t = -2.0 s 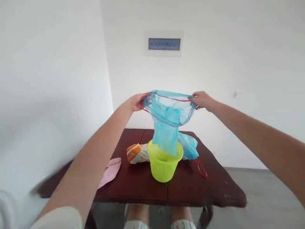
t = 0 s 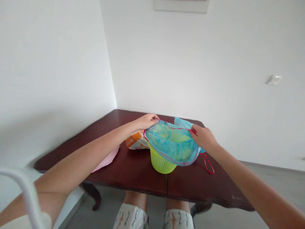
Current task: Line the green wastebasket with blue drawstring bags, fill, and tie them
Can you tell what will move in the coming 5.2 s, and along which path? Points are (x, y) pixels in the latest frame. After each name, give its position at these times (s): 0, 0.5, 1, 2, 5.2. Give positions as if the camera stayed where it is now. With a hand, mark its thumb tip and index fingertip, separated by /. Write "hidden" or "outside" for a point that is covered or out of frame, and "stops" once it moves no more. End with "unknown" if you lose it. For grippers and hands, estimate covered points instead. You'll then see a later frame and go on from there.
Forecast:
blue drawstring bag: (173, 144) (170, 141) (169, 140) (168, 140) (169, 152)
left hand: (161, 122)/(160, 122) (158, 125)/(156, 126) (155, 131)/(154, 129) (148, 151)/(152, 141) (157, 158)/(158, 158)
right hand: (188, 133)/(190, 135) (180, 133)/(180, 137) unknown

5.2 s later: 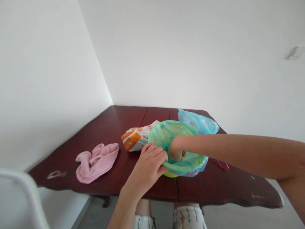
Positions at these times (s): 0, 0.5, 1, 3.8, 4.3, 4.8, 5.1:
orange and white plastic bag: (137, 138) (137, 138) (137, 138) (188, 158) (185, 158) (188, 160) (192, 163)
left hand: (164, 163)/(165, 165) (165, 165)/(165, 166) (146, 157)/(136, 135) (176, 158)/(178, 148) (177, 156)/(178, 142) unknown

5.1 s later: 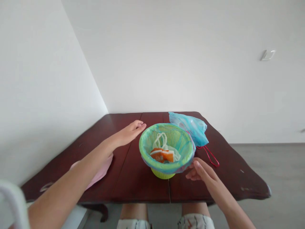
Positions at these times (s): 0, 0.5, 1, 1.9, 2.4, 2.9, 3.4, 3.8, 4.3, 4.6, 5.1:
blue drawstring bag: (167, 151) (167, 152) (169, 152) (171, 145) (170, 145) (170, 144) (172, 145) (172, 142) (172, 140) stops
left hand: (148, 126)/(148, 128) (138, 145)/(143, 161) (141, 146)/(146, 160) (146, 148)/(148, 145) (144, 149)/(140, 138) (144, 135)/(143, 135) (145, 132)/(145, 133) (148, 126)/(146, 128) (147, 121)/(146, 125) (147, 117)/(145, 122) (137, 120)/(136, 119)
right hand: (194, 162)/(187, 167) (184, 166)/(181, 172) (181, 166)/(179, 177) (185, 160)/(184, 171) (204, 156)/(194, 163) unknown

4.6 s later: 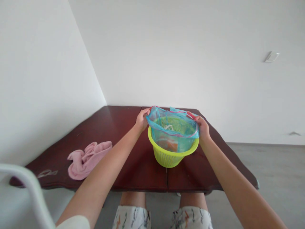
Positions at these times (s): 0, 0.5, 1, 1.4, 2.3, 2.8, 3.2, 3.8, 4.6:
blue drawstring bag: (173, 130) (174, 131) (175, 127) (173, 128) (172, 132) (173, 137) (175, 137) (175, 127) (173, 125)
left hand: (149, 110)/(147, 115) (140, 111)/(139, 111) (131, 104)/(130, 101) (133, 101)/(128, 93) (162, 94)/(152, 107) (175, 73)/(180, 97) (192, 83)/(183, 103) (178, 123)/(171, 127) (172, 104)/(171, 109)
right hand: (195, 120)/(197, 122) (204, 118)/(211, 124) (223, 106)/(223, 111) (210, 118)/(212, 106) (197, 121)/(182, 101) (183, 117)/(175, 112) (185, 100)/(180, 105) (167, 109)/(163, 112) (179, 110)/(178, 111)

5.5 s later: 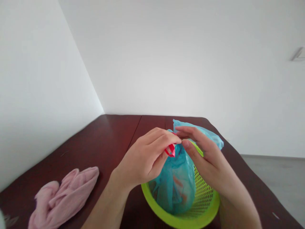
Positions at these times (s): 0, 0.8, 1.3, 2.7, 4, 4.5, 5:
blue drawstring bag: (175, 181) (178, 180) (176, 174) (179, 176) hidden (202, 118) (195, 128)
left hand: (172, 148)/(183, 145) (177, 149)/(180, 137) (160, 128)/(169, 126) (174, 172)/(181, 150) (163, 152)/(167, 139) (162, 150)/(166, 143) (164, 151)/(168, 144)
right hand: (181, 141)/(175, 132) (186, 139)/(180, 141) (203, 125)/(199, 136) (184, 154)/(181, 127) unknown

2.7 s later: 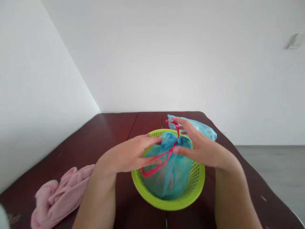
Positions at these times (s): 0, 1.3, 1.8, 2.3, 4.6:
blue drawstring bag: (168, 168) hidden (195, 112) (189, 122) (194, 121)
pink cloth: (62, 195) (62, 195) (62, 195) (62, 195) (77, 157)
left hand: (163, 164)/(171, 143) (154, 146)/(159, 134) (153, 145)/(158, 138) (155, 146)/(160, 138) (74, 162)/(62, 152)

